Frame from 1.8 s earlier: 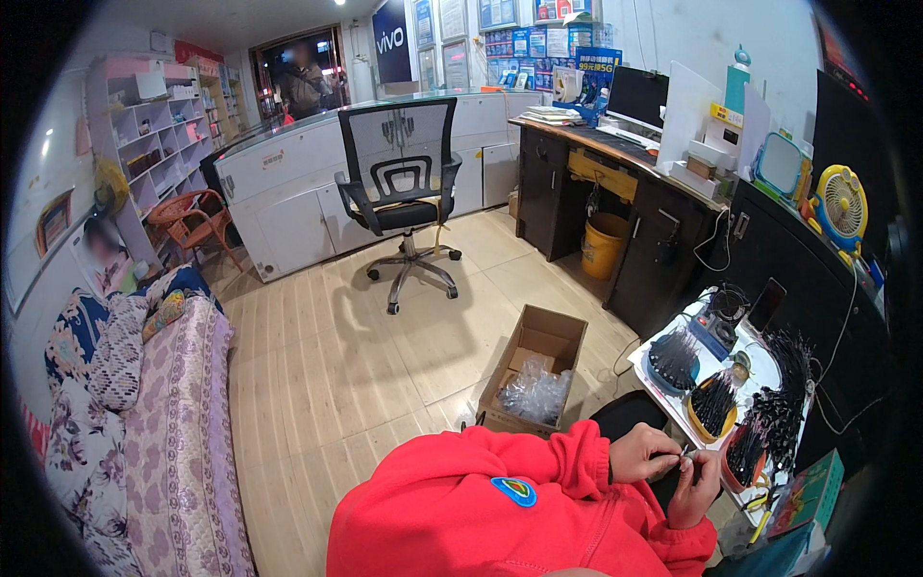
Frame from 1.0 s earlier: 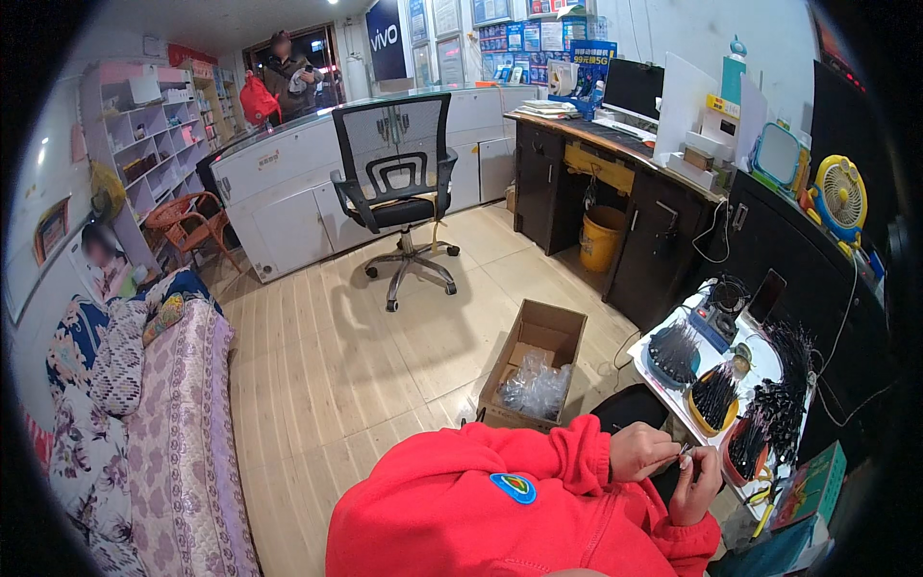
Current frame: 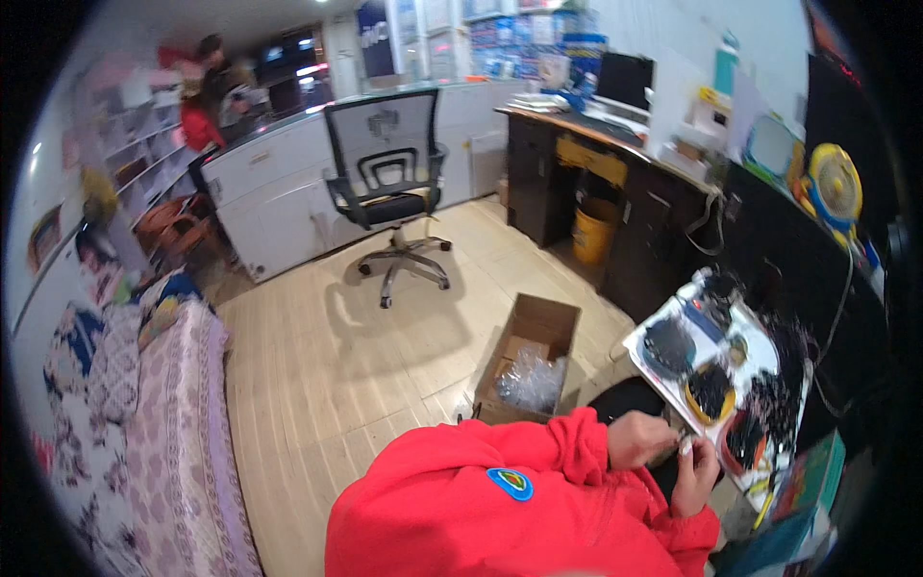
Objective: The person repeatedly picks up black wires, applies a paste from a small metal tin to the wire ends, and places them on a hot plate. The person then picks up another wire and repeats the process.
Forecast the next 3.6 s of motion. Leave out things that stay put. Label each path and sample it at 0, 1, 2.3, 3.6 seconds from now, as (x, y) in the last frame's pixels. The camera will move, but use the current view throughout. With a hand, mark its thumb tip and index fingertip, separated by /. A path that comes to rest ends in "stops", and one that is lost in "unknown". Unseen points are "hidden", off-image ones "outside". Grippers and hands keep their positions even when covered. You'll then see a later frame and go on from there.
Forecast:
black multi-connector cable assembly: (676, 441) (663, 440) (658, 426) (671, 439)
left hand: (662, 446)/(674, 437) (670, 431)/(675, 430) (661, 416)/(668, 420) (664, 431)/(671, 432)
right hand: (687, 444)/(684, 447) (686, 448)/(695, 438) (678, 423)/(684, 420) (684, 437)/(689, 433)

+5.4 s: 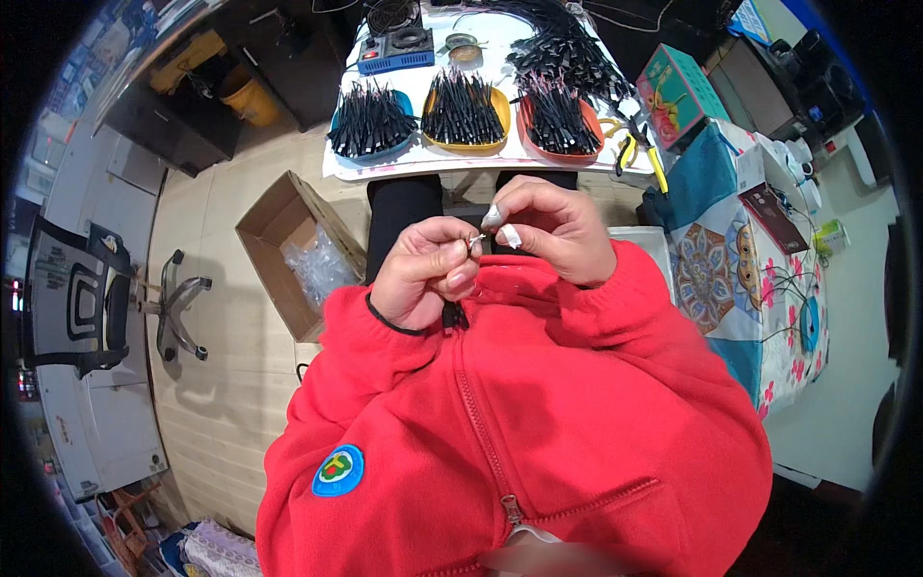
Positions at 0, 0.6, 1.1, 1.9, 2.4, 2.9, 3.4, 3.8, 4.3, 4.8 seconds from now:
black multi-connector cable assembly: (464, 274) (488, 259) (486, 250) (442, 74) (454, 59) (453, 66) (453, 65) (403, 40) (396, 51) (399, 52)
left hand: (455, 248)/(473, 244) (478, 264)/(490, 252) (479, 255)/(490, 240) (452, 51)/(454, 50) (451, 59)/(449, 58) (445, 63)/(446, 65) (443, 61)/(447, 62) (400, 40)/(397, 36) (390, 48)/(393, 45) (387, 49)/(392, 47)
right hand: (502, 238)/(494, 226) (499, 261)/(502, 242) (508, 249)/(506, 233) (512, 181)/(503, 176) (451, 262)/(443, 262) stops

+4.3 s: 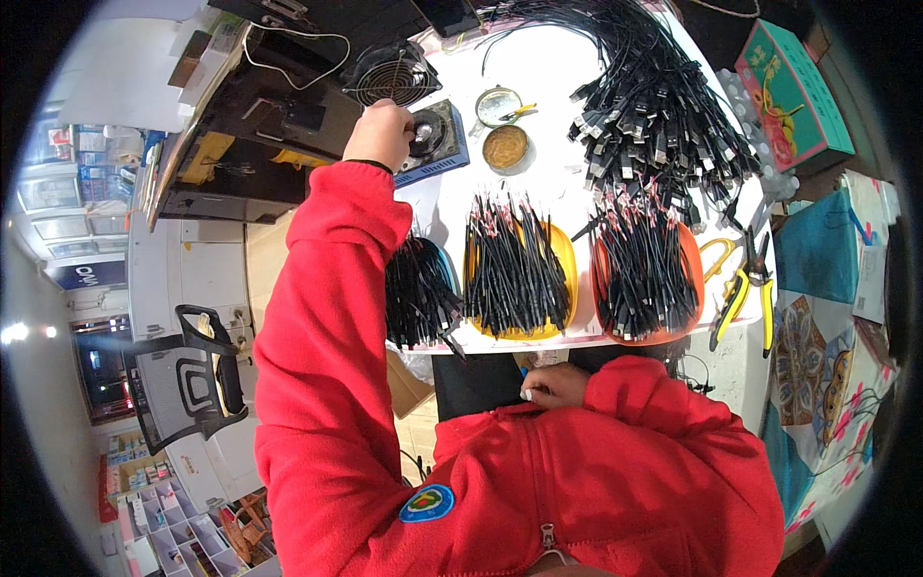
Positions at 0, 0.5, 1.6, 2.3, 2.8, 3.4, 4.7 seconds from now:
black multi-connector cable assembly: (415, 136) (420, 133) outside (671, 331) hidden hidden hidden
short black wire: hidden hidden hidden hidden hidden (404, 252) (509, 482)
left hand: (406, 135)/(408, 128) (402, 135)/(408, 128) (572, 566)/(606, 521) (410, 318)/(411, 310) (426, 253)/(407, 257) (399, 239)/(394, 245) (498, 464)/(510, 458)
right hand: (527, 397)/(523, 394) (527, 397)/(524, 393) outside/(757, 557) (663, 350)/(669, 343) (670, 377)/(673, 372) (672, 373)/(677, 368) (508, 459)/(510, 446)

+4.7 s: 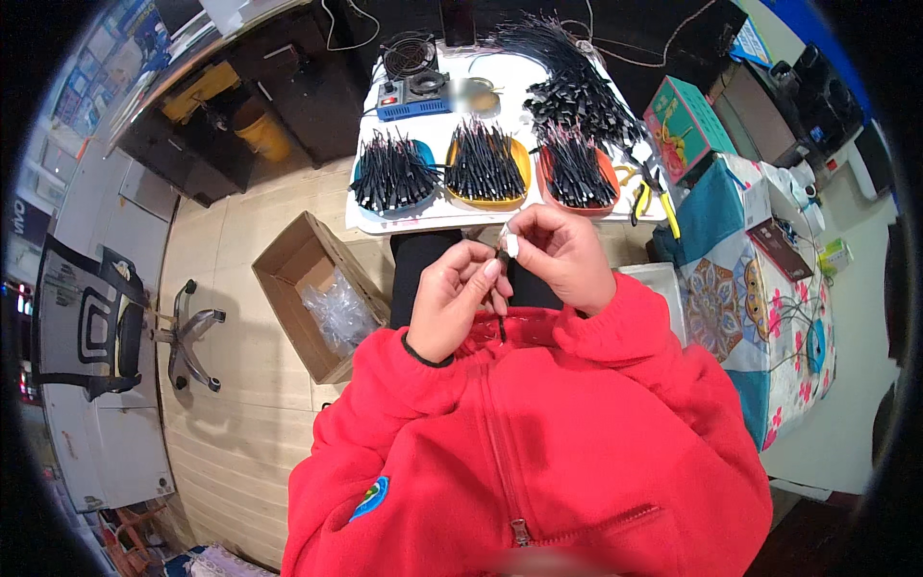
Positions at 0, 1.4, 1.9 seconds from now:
short black wire: (500, 296) (399, 242) (427, 259)
left hand: (492, 265)/(500, 267) (398, 245)/(403, 236) (425, 235)/(433, 226)
right hand: (507, 242)/(505, 235) (462, 170)/(467, 170) (516, 144)/(523, 148)

